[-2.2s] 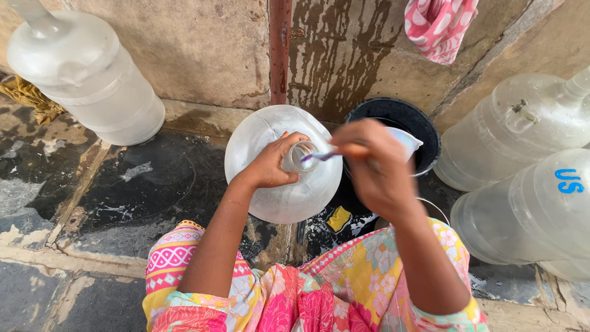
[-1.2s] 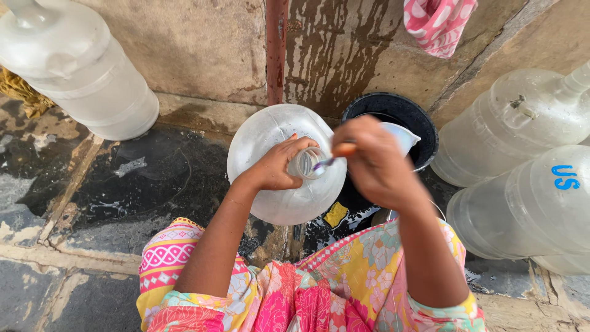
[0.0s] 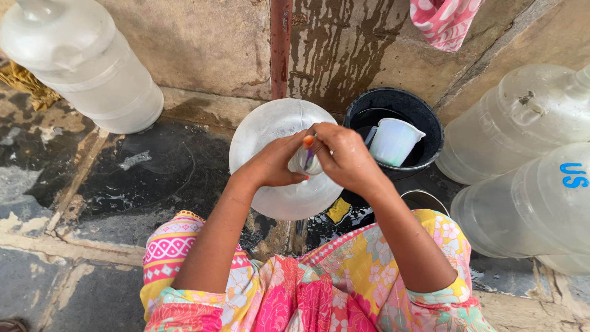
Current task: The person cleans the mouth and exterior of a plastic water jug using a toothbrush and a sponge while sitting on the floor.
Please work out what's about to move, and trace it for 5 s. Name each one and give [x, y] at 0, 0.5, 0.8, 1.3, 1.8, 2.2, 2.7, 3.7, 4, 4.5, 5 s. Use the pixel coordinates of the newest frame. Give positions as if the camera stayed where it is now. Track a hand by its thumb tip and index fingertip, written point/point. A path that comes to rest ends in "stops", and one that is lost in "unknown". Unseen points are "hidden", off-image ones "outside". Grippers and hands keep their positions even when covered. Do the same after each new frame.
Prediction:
dented clear plastic water jug: [286, 160] [286, 160] [285, 160] [286, 161] [286, 162] [285, 161] [285, 161] [276, 149] [263, 141] [260, 131] [247, 140]
purple and teal toothbrush: [310, 154] [314, 150] [316, 141] [313, 154] [310, 159] [312, 160] [308, 163] [405, 153] [403, 183] [400, 213] [400, 213]
yellow sponge: [339, 210] [339, 210] [339, 210] [339, 210] [339, 210] [339, 210] [339, 210] [339, 210] [339, 210] [323, 202] [316, 110]
left hand: [305, 180]/[315, 132] [303, 182]/[319, 136] [301, 180]/[314, 141] [302, 182]/[320, 136] [301, 181]/[315, 145] [300, 180]/[316, 145] [300, 181]/[315, 144] [291, 170]/[300, 132] [294, 156]/[291, 115] [293, 139]/[281, 110] [271, 130]/[257, 110]
right hand: [315, 142]/[313, 143] [319, 128]/[317, 131] [327, 119]/[323, 130] [314, 134]/[316, 136] [314, 144]/[312, 144] [320, 152]/[320, 152] [313, 156]/[310, 151] [419, 142]/[411, 140] [387, 197]/[395, 186] [320, 218]/[330, 207] [337, 133]/[336, 119]

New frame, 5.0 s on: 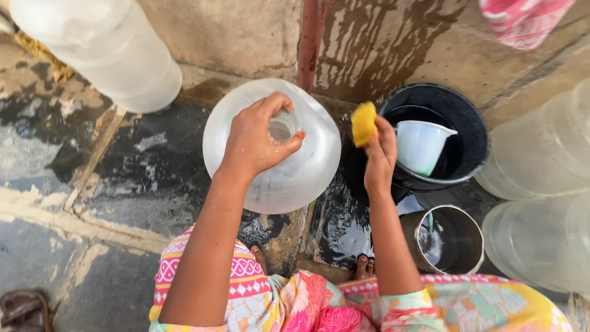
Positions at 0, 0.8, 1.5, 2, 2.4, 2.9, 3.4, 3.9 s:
dented clear plastic water jug: [272, 148] [268, 161] [262, 156] [252, 155] [257, 155] [259, 157] [267, 173] [261, 160]
yellow sponge: [364, 124] [271, 146] [303, 180] [293, 170] [301, 129] [276, 122] [257, 109] [263, 156]
left hand: [301, 137]/[285, 113] [269, 124]/[252, 115] [251, 112]/[239, 110] [239, 108]/[228, 110] [242, 111]/[233, 109] [257, 117]/[246, 113] [249, 148]/[246, 139] [233, 126]/[228, 121]
right hand: [370, 138]/[370, 121] [276, 167]/[279, 129] [293, 188]/[318, 154] [276, 196]/[307, 155] [298, 147]/[311, 116] [278, 144]/[282, 114] [272, 112]/[265, 99] [285, 191]/[275, 151]

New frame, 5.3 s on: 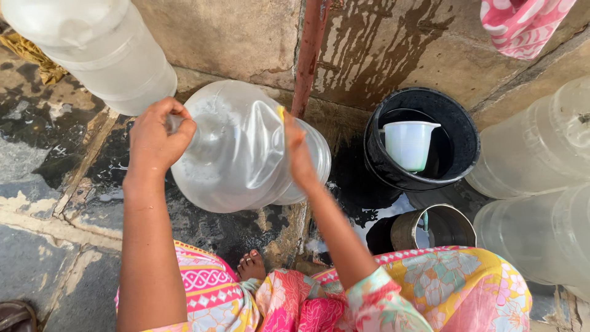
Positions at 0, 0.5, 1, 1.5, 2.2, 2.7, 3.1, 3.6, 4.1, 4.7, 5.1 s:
dented clear plastic water jug: [247, 148] [249, 155] [242, 152] [241, 154] [238, 155] [239, 150] [240, 153] [234, 156] [234, 165] [244, 160] [250, 159]
yellow sponge: [281, 114] [290, 120] [292, 136] [290, 147] [315, 186] [312, 146] [334, 156] [321, 175] [343, 168] [329, 150] [287, 153]
left hand: [192, 123]/[183, 117] [198, 126]/[186, 121] [182, 132]/[172, 124] [172, 137]/[164, 133] [161, 138]/[151, 137] [157, 135]/[149, 134] [158, 138]/[150, 134] [139, 137]/[128, 134] [141, 138]/[128, 138] [173, 140]/[150, 137] [176, 133]/[153, 131]
right hand: [300, 135]/[287, 112] [309, 127]/[297, 116] [305, 156]/[300, 133] [295, 176]/[297, 149] [350, 171]/[320, 177] [315, 162]/[316, 146] [332, 171]/[336, 156] [360, 168]/[325, 173] [347, 174]/[345, 166] [321, 158]/[332, 148] [286, 187]/[294, 155]

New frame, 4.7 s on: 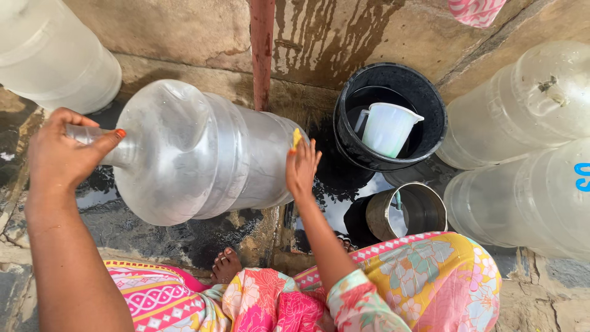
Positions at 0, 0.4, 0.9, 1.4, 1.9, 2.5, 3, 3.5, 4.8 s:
dented clear plastic water jug: [206, 155] [211, 154] [207, 161] [203, 160] [204, 159] [198, 169] [202, 157] [208, 153] [193, 145]
yellow sponge: [298, 139] [251, 146] [228, 110] [215, 110] [214, 125] [178, 109] [222, 134] [246, 153] [289, 135]
left hand: [119, 138]/[89, 135] [121, 131]/[92, 129] [128, 124]/[107, 123] [130, 127]/[109, 125] [146, 132]/[120, 120] [150, 123]/[133, 123] [137, 122]/[124, 123] [136, 122]/[123, 122] [88, 133]/[85, 134]
right hand: [289, 149]/[301, 137] [251, 184]/[259, 148] [243, 134]/[230, 106] [253, 125]/[218, 102] [213, 177]/[215, 133] [180, 129]/[178, 109] [213, 194]/[229, 137] [226, 207]/[248, 158] [287, 150]/[296, 131]

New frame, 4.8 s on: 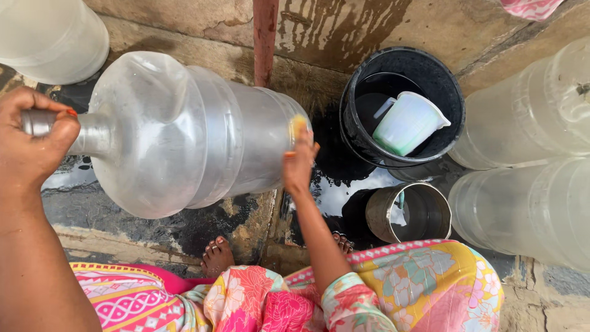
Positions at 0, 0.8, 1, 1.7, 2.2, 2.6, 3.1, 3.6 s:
dented clear plastic water jug: [194, 136] [202, 143] [202, 145] [206, 151] [203, 138] [207, 143] [211, 145] [215, 144]
yellow sponge: [299, 128] [304, 134] [277, 130] [299, 172] [307, 150] [288, 139] [277, 113] [268, 107]
left hand: [72, 119]/[69, 120] [73, 117]/[58, 117] [74, 120]/[59, 120] [73, 123]/[57, 123] [72, 117]/[62, 120] [111, 120]/[83, 115] [125, 121]/[96, 112] [125, 116]/[101, 112]
right hand: [297, 146]/[306, 124] [300, 152]/[308, 132] [270, 176]/[279, 136] [339, 163]/[308, 164] [301, 159]/[311, 148] [282, 160]/[288, 135] [288, 133]/[285, 110] [271, 129]/[271, 101]

